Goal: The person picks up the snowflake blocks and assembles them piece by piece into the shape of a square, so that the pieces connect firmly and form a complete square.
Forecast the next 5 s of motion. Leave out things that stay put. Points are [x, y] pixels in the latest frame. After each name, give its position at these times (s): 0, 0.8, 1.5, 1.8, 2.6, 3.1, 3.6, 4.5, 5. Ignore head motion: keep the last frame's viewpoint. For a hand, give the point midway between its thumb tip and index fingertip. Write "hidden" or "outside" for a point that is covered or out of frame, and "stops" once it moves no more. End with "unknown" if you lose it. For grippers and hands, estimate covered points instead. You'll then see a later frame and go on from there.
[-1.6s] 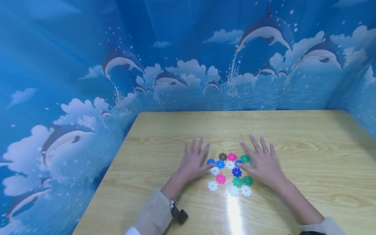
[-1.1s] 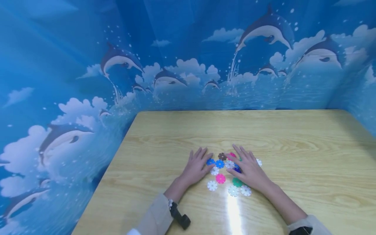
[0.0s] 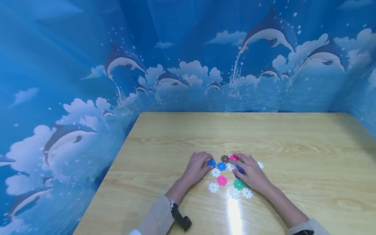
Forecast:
blue snowflake block: [211, 163] [212, 164] [216, 159] [220, 154] [224, 157] [226, 160] [217, 141] stops
white snowflake block: [231, 166] [234, 166] [236, 157] [235, 154] [232, 157] [232, 160] [225, 140] stops
left hand: [213, 163] [213, 164] [216, 157] [220, 152] [226, 155] [228, 158] [219, 139] stops
right hand: [231, 166] [233, 167] [235, 156] [235, 151] [233, 156] [232, 161] [224, 164] [212, 186] [214, 182]

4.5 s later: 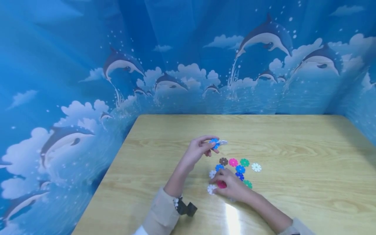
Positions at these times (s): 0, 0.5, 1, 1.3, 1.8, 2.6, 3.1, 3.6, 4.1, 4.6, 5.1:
white snowflake block: [211, 189] [214, 184] [220, 169] [231, 155] [235, 143] [233, 145] [232, 147] [230, 147] [223, 140] stops
right hand: [211, 188] [212, 183] [219, 168] [229, 153] [234, 141] [232, 142] [231, 144] [230, 143] [221, 154] [212, 172] [214, 174]

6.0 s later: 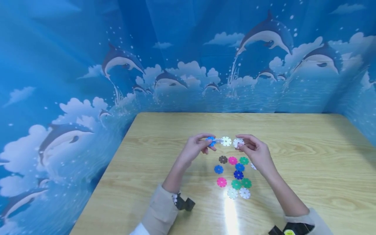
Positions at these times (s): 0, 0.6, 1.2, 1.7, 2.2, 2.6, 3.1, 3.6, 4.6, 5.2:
blue snowflake block: [219, 169] [219, 169] [219, 169] [219, 169] [219, 169] [219, 169] [219, 169] [220, 169] [225, 159] [244, 143]
right hand: [237, 140] [237, 142] [237, 144] [237, 144] [236, 140] [221, 160] [217, 167] [219, 168] [222, 157] [243, 140]

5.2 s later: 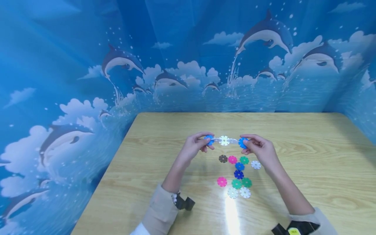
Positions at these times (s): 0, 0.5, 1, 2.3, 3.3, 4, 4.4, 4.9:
blue snowflake block: [210, 140] [210, 141] [210, 141] [212, 145] [211, 144] [213, 144] [217, 147] [215, 182]
white snowflake block: [217, 139] [217, 140] [217, 140] [219, 144] [218, 145] [221, 144] [224, 146] [220, 175]
white snowflake block: [224, 140] [224, 141] [224, 141] [226, 145] [226, 145] [228, 144] [231, 146] [225, 169]
white snowflake block: [233, 140] [233, 141] [233, 141] [235, 144] [234, 145] [236, 144] [239, 144] [230, 162]
blue snowflake block: [243, 143] [243, 144] [242, 144] [244, 146] [242, 148] [244, 146] [247, 144] [234, 156]
left hand: [211, 136] [212, 137] [212, 137] [214, 142] [214, 142] [215, 141] [218, 142] [231, 154]
right hand: [243, 139] [243, 141] [240, 140] [241, 142] [240, 144] [241, 142] [245, 140] [231, 151]

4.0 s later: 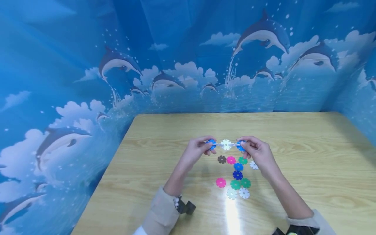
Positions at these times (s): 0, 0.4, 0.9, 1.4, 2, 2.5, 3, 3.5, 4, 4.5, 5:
blue snowflake block: [211, 145] [215, 148] [214, 182] [217, 180] [216, 181] [215, 181] [217, 182] [219, 183] [222, 183] [222, 185] [219, 186]
white snowflake block: [219, 144] [222, 147] [218, 176] [219, 173] [217, 173] [216, 173] [217, 174] [219, 175] [222, 174] [221, 177] [220, 178]
white snowflake block: [226, 145] [229, 146] [223, 169] [221, 164] [218, 164] [218, 164] [218, 165] [220, 166] [220, 165] [221, 167] [220, 168]
white snowflake block: [234, 144] [237, 144] [228, 162] [223, 157] [220, 156] [219, 155] [219, 156] [220, 156] [220, 156] [220, 158] [220, 159]
blue snowflake block: [241, 146] [245, 144] [232, 157] [224, 150] [222, 149] stops
white snowflake block: [254, 165] [254, 165] [254, 165] [254, 165] [254, 165] [255, 164] [247, 155] [233, 150] [229, 151] [228, 151] [227, 153]
left hand: [213, 141] [217, 143] [229, 154] [224, 149] [220, 148] [219, 147] [220, 147] [221, 147] [220, 146] [221, 148] [221, 150]
right hand: [239, 142] [243, 140] [229, 151] [245, 146] [251, 163] [253, 164] [245, 153] [233, 148] [229, 150] [229, 152] [228, 154]

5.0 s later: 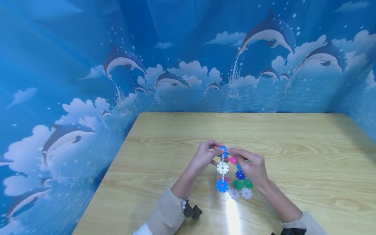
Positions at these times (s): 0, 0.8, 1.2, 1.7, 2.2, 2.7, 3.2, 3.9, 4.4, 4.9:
blue snowflake block: [239, 167] [239, 167] [239, 167] [244, 164] [242, 152] [240, 151] [239, 151] [238, 151] [238, 150] [236, 149]
right hand: [231, 154] [242, 159] [240, 166] [242, 165] [240, 149] [238, 147] [237, 147] [236, 148] [241, 146] [245, 176]

